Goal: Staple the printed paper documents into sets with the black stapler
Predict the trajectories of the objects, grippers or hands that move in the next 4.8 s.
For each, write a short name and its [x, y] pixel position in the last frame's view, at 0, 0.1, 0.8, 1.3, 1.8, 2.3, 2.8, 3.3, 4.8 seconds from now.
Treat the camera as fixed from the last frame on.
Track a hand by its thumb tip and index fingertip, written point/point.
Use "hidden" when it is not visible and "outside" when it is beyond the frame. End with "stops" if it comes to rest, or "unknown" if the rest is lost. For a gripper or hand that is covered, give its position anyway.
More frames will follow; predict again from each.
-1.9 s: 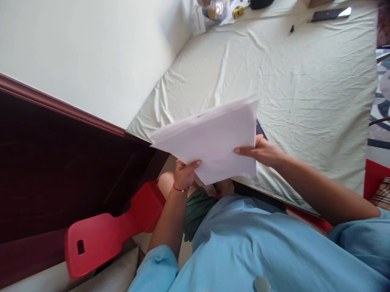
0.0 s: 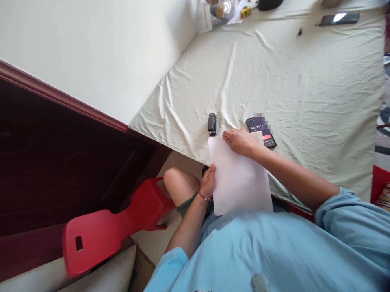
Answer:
stack of white printed papers: [239, 173] [240, 173] [234, 165] [233, 164] [231, 159] [228, 157] [229, 156] [232, 156] [234, 157]
smartphone with lit timer screen: [261, 132] [261, 132] [261, 132] [261, 132] [261, 132] [261, 132] [260, 131] [277, 125] [277, 125]
left hand: [214, 163]/[220, 164] [214, 164]/[220, 165] [212, 166]/[215, 170] [211, 166]/[212, 173] [209, 159]/[211, 166] [208, 161]/[209, 166] [208, 160]/[209, 167] [209, 161]/[210, 169] [211, 159]/[213, 167]
right hand: [225, 136]/[227, 141] [224, 137]/[225, 142] [220, 132]/[220, 135] [219, 132]/[218, 134] [218, 127]/[218, 131] [253, 130]/[267, 112] [256, 137]/[273, 121] [247, 119]/[248, 112] [219, 124]/[209, 118]

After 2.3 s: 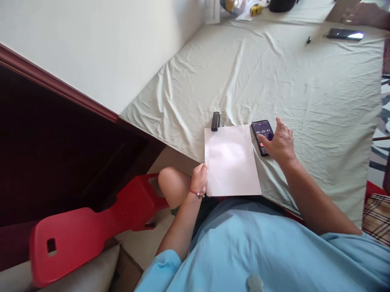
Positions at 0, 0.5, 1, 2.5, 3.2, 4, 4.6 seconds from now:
stack of white printed papers: [231, 160] [232, 159] [235, 159] [237, 160] [237, 164] [239, 177] [219, 174]
smartphone with lit timer screen: [264, 136] [265, 136] [284, 133] stops
left hand: [210, 163]/[210, 168] [209, 162]/[209, 169] [210, 163]/[210, 171] [212, 161]/[214, 169] [214, 162]/[215, 171] [227, 200]/[228, 199] [210, 196]/[207, 207]
right hand: [259, 135]/[274, 118] [260, 141]/[279, 127] [255, 123]/[256, 116] [224, 125]/[214, 118] [225, 131]/[213, 126] [237, 140]/[236, 142] [238, 140]/[237, 142]

